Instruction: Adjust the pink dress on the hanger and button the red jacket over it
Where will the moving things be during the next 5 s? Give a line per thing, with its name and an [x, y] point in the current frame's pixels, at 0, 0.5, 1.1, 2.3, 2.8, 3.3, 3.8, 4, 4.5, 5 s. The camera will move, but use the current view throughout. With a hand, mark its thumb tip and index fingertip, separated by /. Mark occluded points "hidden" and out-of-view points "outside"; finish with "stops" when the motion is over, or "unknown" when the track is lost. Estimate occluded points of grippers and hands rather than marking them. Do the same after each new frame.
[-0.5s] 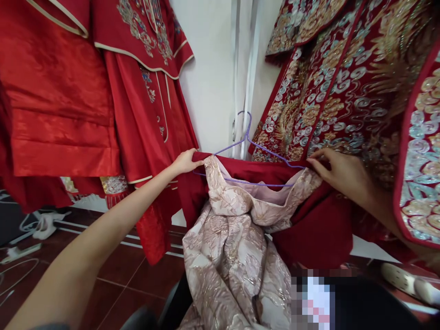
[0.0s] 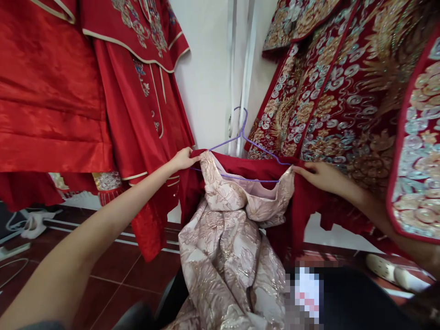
red jacket with flower clasps: [258, 174] [268, 194] [273, 196] [265, 198] [253, 200] [252, 201] [249, 199] [249, 200] [247, 197] [263, 186]
left hand: [202, 158]/[194, 158] [211, 169]/[207, 166] [204, 160]/[201, 159] [207, 177]/[205, 170] [227, 175]/[231, 172] [229, 178]/[231, 176] [228, 182]/[231, 174] [232, 178]/[231, 174] [232, 175]/[233, 173] [234, 177]/[235, 174]
right hand: [296, 170]/[307, 179] [254, 175]/[259, 184] [276, 202]/[275, 195] [256, 178]/[260, 174] [234, 176]/[233, 173] [237, 174]/[236, 172] [239, 173]/[232, 170] [240, 173]/[232, 170] [237, 173]/[237, 170] [234, 194]/[239, 181]

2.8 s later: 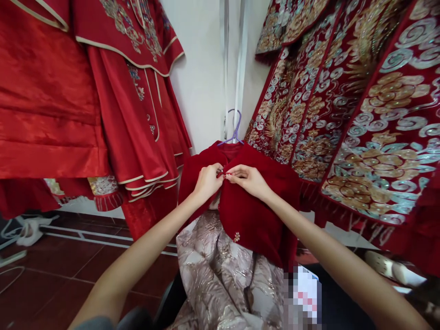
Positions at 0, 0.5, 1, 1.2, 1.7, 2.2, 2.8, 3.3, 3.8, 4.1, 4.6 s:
red jacket with flower clasps: [247, 200] [246, 201] [244, 200] [244, 200] [242, 197] [257, 186] [249, 183] [246, 190] stops
left hand: [222, 176]/[226, 173] [224, 179]/[226, 177] [224, 183]/[226, 175] [227, 179]/[226, 175] [227, 176]/[228, 174] [229, 178]/[230, 175] [221, 176]/[230, 184] [204, 191]/[199, 186] [211, 193]/[203, 189] stops
right hand: [228, 177]/[228, 174] [231, 175]/[231, 172] [234, 174]/[227, 171] [235, 173]/[227, 171] [232, 174]/[231, 170] [229, 194]/[233, 181] [247, 208]/[246, 193] [210, 203]/[210, 201] [219, 202]/[218, 199] [219, 202]/[216, 197] [210, 189]/[207, 186]

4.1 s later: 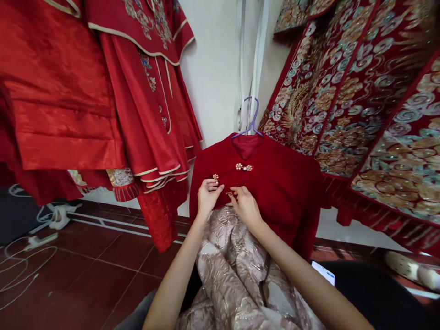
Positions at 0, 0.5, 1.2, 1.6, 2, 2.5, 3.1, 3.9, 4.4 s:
left hand: [223, 185]/[216, 182] [221, 185]/[217, 180] [221, 181]/[218, 178] [219, 182]/[219, 179] [217, 212]/[211, 196] [225, 221]/[228, 212] [238, 224]/[243, 220] [223, 215]/[221, 208] [224, 213]/[222, 208]
right hand: [233, 195]/[230, 190] [224, 182]/[221, 179] [223, 179]/[219, 177] [224, 178]/[220, 176] [242, 210]/[241, 204] [235, 217]/[236, 212] [225, 207]/[228, 204] [226, 210]/[229, 209] [228, 208]/[229, 209]

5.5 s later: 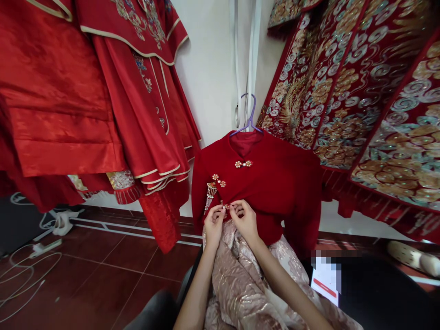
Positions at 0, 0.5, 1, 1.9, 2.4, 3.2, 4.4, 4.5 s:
left hand: [224, 211]/[223, 206] [223, 211]/[222, 208] [224, 210]/[222, 207] [222, 205]/[230, 215] [215, 182]/[218, 180] [222, 176]/[222, 177] [250, 161]/[247, 163] [250, 161]/[247, 162]
right hand: [232, 207]/[232, 207] [230, 210]/[230, 209] [231, 210]/[231, 210] [229, 216]/[231, 205] [240, 208]/[238, 209] [238, 209]/[237, 205] stops

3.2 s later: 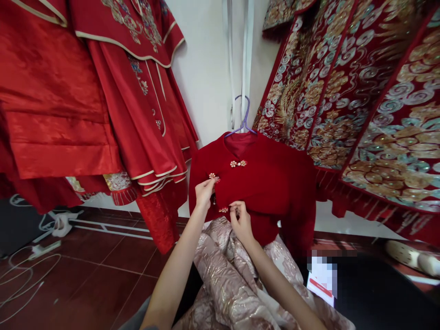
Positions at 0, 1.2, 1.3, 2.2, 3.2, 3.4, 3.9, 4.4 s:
pink brocade dress: [232, 268] [232, 268] [232, 268] [232, 268] [232, 268] [232, 268] [242, 241] [242, 243]
red jacket with flower clasps: [252, 183] [253, 181] [253, 181] [280, 195] [311, 211] [303, 227] [196, 202] [196, 202]
left hand: [217, 178]/[218, 178] [244, 162]/[242, 164] [244, 163]/[242, 164] [207, 162]/[201, 144] [199, 185]/[199, 182] [199, 182]/[201, 179] [216, 149]/[215, 154] [206, 179]/[204, 184]
right hand: [233, 210]/[232, 206] [233, 211]/[232, 207] [232, 212]/[231, 208] [304, 163]/[305, 148] unknown

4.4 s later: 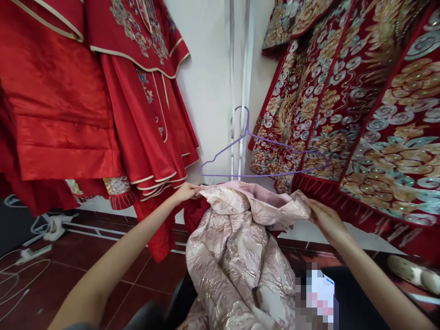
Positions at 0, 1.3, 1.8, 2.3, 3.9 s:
left hand: [205, 186]/[203, 191] [215, 163]/[216, 166] unknown
right hand: [305, 199]/[303, 198] [322, 181]/[322, 181] [310, 157]/[308, 159] unknown

